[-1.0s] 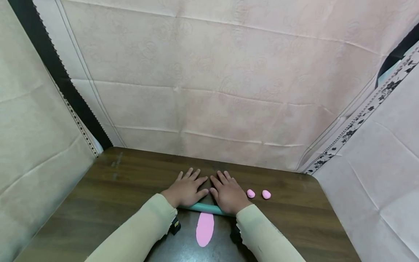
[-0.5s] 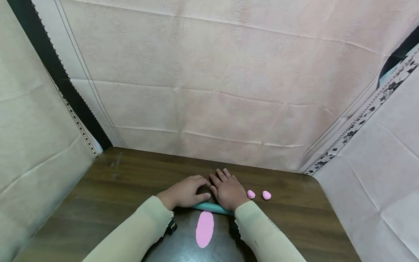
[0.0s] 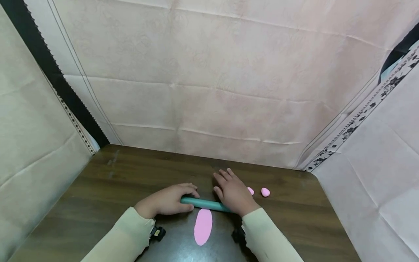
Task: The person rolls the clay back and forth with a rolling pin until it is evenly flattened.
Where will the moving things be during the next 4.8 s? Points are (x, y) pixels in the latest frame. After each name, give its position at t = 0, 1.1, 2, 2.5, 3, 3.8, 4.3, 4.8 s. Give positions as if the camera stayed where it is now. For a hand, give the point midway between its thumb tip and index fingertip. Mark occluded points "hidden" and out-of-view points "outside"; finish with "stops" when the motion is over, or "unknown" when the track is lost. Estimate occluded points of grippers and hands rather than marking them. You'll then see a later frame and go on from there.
flat pink clay oval: (203, 227) (202, 224) (201, 224) (201, 224) stops
right hand: (211, 182) (198, 236) (198, 235) (197, 236) (198, 238) (198, 238) stops

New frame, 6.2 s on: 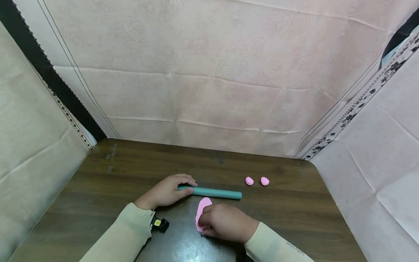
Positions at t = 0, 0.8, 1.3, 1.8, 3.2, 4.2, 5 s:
flat pink clay oval: (201, 213) (200, 212) (200, 211) (201, 208) (232, 181) (278, 191) (277, 204)
right hand: (201, 232) (199, 230) (200, 230) (202, 222) (239, 183) (280, 193) (277, 220)

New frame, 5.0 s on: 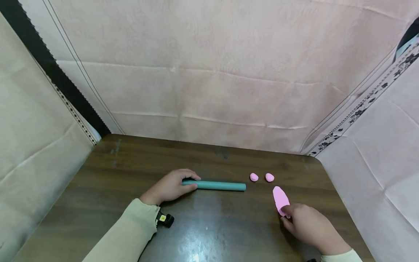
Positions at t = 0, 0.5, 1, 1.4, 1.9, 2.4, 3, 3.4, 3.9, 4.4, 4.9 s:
teal rolling pin: (213, 186) (213, 186) (213, 185) (213, 186) (213, 186) (214, 186) (213, 195) (212, 198) (212, 196) (212, 196) (211, 201)
pink clay piece: (270, 178) (270, 177) (243, 183) (214, 201) (214, 200) (214, 205) stops
left hand: (198, 183) (198, 184) (197, 183) (198, 183) (198, 184) (199, 186) (200, 195) (201, 196) (206, 189) (206, 187) (206, 198)
right hand: (282, 217) (265, 177) (240, 183) (210, 203) (209, 202) (223, 186) (225, 196) (220, 199) (216, 192) (216, 190) (217, 202)

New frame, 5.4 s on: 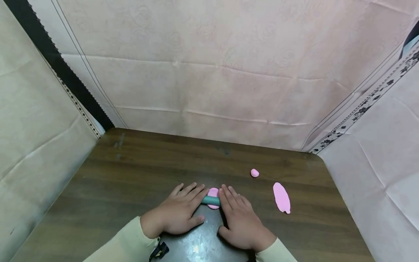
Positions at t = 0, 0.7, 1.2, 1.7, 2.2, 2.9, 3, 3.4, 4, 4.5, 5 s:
teal rolling pin: (211, 201) (211, 212) (211, 215) (211, 210) (212, 205) (211, 193) (211, 191) (211, 186) (211, 183) (211, 188) (210, 195)
left hand: (206, 203) (204, 226) (201, 237) (205, 228) (208, 211) (207, 185) (207, 181) (208, 166) (207, 163) (209, 170) (208, 183)
right hand: (218, 207) (217, 229) (212, 237) (212, 222) (212, 208) (214, 185) (214, 181) (215, 170) unknown

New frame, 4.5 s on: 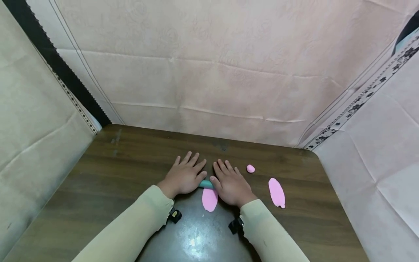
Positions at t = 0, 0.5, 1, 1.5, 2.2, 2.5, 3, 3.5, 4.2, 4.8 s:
teal rolling pin: (208, 184) (206, 191) (205, 198) (204, 192) (206, 181) (207, 179) (208, 175) (207, 181) (206, 193) (207, 211)
left hand: (205, 166) (204, 179) (203, 193) (205, 188) (211, 172) (209, 161) (207, 155) (207, 164) (203, 187) (200, 223)
right hand: (211, 171) (209, 180) (210, 193) (209, 185) (209, 167) (209, 161) (210, 156) (212, 164) (209, 186) (207, 220)

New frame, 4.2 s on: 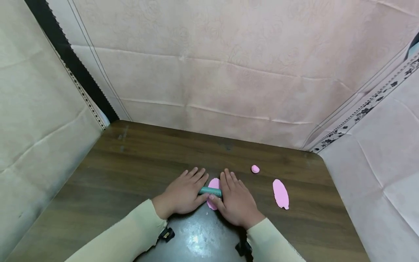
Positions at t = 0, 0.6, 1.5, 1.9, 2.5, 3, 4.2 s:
teal rolling pin: (210, 191) (211, 209) (212, 189) (211, 181) (213, 174) (213, 173) (217, 172)
left hand: (208, 185) (204, 221) (209, 179) (210, 161) (211, 150) (211, 154) (196, 170)
right hand: (214, 185) (211, 218) (214, 180) (214, 163) (215, 151) (215, 150) (211, 204)

